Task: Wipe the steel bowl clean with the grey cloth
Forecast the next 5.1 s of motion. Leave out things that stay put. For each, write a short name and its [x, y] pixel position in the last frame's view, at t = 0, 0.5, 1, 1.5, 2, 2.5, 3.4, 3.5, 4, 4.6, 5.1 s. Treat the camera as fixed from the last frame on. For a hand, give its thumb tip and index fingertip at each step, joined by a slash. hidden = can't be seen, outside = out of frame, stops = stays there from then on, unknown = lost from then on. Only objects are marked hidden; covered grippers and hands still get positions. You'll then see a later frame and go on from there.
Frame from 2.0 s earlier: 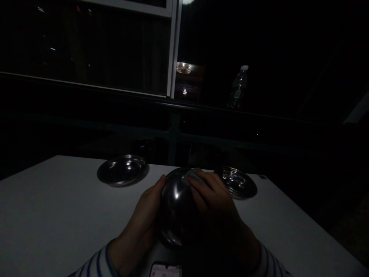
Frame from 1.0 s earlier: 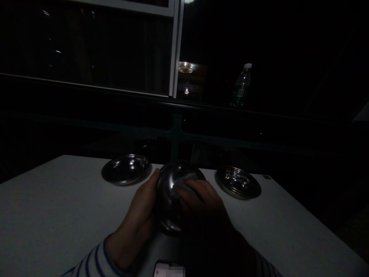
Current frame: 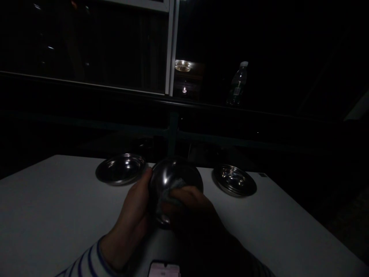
steel bowl: [176, 192] [169, 181] [175, 177] [165, 174] [173, 175] [167, 171] [168, 173] [167, 172] [174, 185] [170, 182] [177, 196]
grey cloth: [171, 196] [176, 191] [170, 193] [182, 185] [171, 195] [190, 182] [185, 185] [175, 196] [200, 172] stops
left hand: [156, 170]/[163, 174] [144, 167]/[153, 165] [145, 165]/[155, 164] [140, 164]/[148, 161] [144, 165]/[153, 162] [137, 160]/[147, 156] [138, 160]/[146, 157] [138, 160]/[146, 156] [151, 163]/[158, 165] [149, 163]/[157, 164] [160, 168]/[168, 173]
right hand: [169, 211]/[164, 205] [172, 211]/[166, 200] [171, 210]/[161, 204] [176, 208]/[169, 198] [173, 214]/[163, 205] [185, 204]/[179, 196] [189, 201]/[181, 194] [183, 209]/[173, 203] [197, 188]/[191, 180] [200, 184]/[192, 178] [202, 179]/[196, 169]

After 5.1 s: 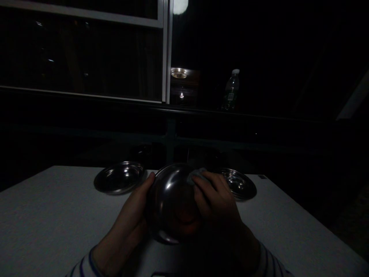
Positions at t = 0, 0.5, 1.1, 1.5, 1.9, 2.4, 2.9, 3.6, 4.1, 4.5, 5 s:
steel bowl: [176, 203] [176, 203] [175, 199] [175, 200] [176, 201] [179, 201] [172, 189] [172, 189] [168, 182] [170, 185] [172, 191]
grey cloth: [197, 176] [195, 183] [194, 182] [195, 184] [185, 193] [189, 189] [183, 194] [187, 196] [193, 187] [193, 190] [198, 182]
left hand: [158, 176]/[166, 180] [158, 178]/[166, 181] [154, 177]/[163, 179] [155, 177]/[163, 179] [156, 177]/[165, 180] [156, 177]/[165, 181] [149, 177]/[158, 176] [146, 174]/[154, 171] [141, 172]/[149, 168] [143, 172]/[152, 168] [150, 175]/[158, 173]
right hand: [200, 185]/[194, 175] [189, 196]/[184, 191] [187, 197]/[183, 189] [188, 201]/[182, 191] [183, 206]/[178, 194] [180, 209]/[176, 197] [180, 213]/[174, 204] [183, 213]/[178, 206] [187, 209]/[182, 202] [190, 207]/[185, 201] [196, 196]/[190, 187]

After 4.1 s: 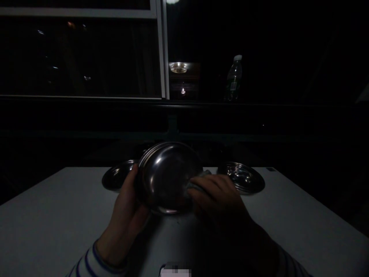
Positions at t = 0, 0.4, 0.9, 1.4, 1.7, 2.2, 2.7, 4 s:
steel bowl: [171, 178] [173, 181] [176, 187] [177, 192] [178, 195] [184, 205] [181, 201] [183, 188]
left hand: [143, 169]/[151, 165] [145, 169]/[154, 166] [153, 172]/[161, 170] [157, 173]/[164, 173] [159, 175]/[168, 177] [167, 178]/[175, 183] [164, 178]/[172, 181] [155, 172]/[164, 170]
right hand: [190, 205]/[185, 198] [194, 202]/[188, 197] [200, 191]/[194, 183] [202, 188]/[196, 181] [200, 190]/[194, 183] [195, 193]/[188, 184] [187, 199]/[182, 190] [202, 193]/[194, 185]

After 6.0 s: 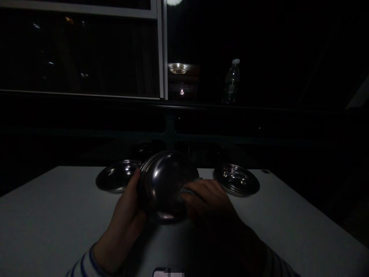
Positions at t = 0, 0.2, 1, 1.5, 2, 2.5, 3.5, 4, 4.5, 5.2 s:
steel bowl: hidden [177, 194] [172, 191] [177, 198] [178, 202] [177, 199] [172, 194] [179, 200] [179, 198] [179, 196]
grey cloth: [188, 190] [180, 199] [194, 183] [186, 189] [190, 187] [188, 186] [179, 198] [177, 189] [178, 191] [192, 177]
right hand: [183, 209]/[179, 202] [183, 211]/[178, 205] [188, 200]/[183, 194] [186, 200]/[181, 192] [187, 198]/[182, 191] [190, 194]/[184, 188] [185, 206]/[179, 197] [174, 213]/[164, 199] [177, 221]/[164, 207] [186, 204]/[177, 187]

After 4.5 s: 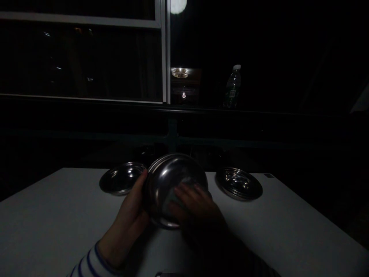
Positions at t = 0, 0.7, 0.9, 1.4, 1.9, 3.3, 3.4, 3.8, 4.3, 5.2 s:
steel bowl: [181, 201] [181, 198] [182, 200] [185, 206] [180, 202] [181, 212] [184, 211] [184, 212] [183, 212] [185, 216]
grey cloth: [180, 194] [194, 180] [171, 202] [186, 188] [195, 174] [186, 187] [177, 196] [179, 195] [176, 196] [188, 184]
right hand: [179, 224]/[166, 209] [188, 207]/[179, 189] [174, 226]/[162, 212] [183, 212]/[174, 199] [192, 198]/[185, 180] [184, 210]/[175, 197] [176, 220]/[168, 210] [176, 216]/[169, 208] [174, 222]/[168, 207] [190, 197]/[182, 187]

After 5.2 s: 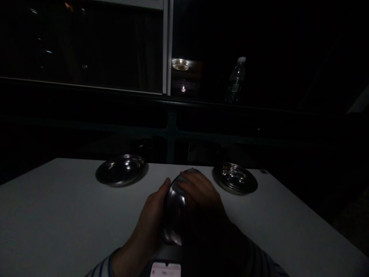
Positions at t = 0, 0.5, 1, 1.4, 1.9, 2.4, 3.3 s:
steel bowl: [183, 208] [182, 212] [166, 187] [176, 193] [175, 192] [176, 206] hidden
grey cloth: [187, 177] [179, 180] [173, 198] [170, 196] [169, 199] [187, 176] [179, 184]
left hand: [172, 179]/[178, 192] [172, 185]/[175, 188] [149, 168]/[160, 165] [159, 176]/[170, 173] [159, 176]/[171, 177] [164, 180]/[171, 186] unknown
right hand: [189, 189]/[181, 180] [170, 209]/[166, 197] [167, 226]/[159, 213] [166, 223]/[157, 207] [163, 221]/[158, 206] [181, 199]/[177, 179] [169, 212]/[166, 195]

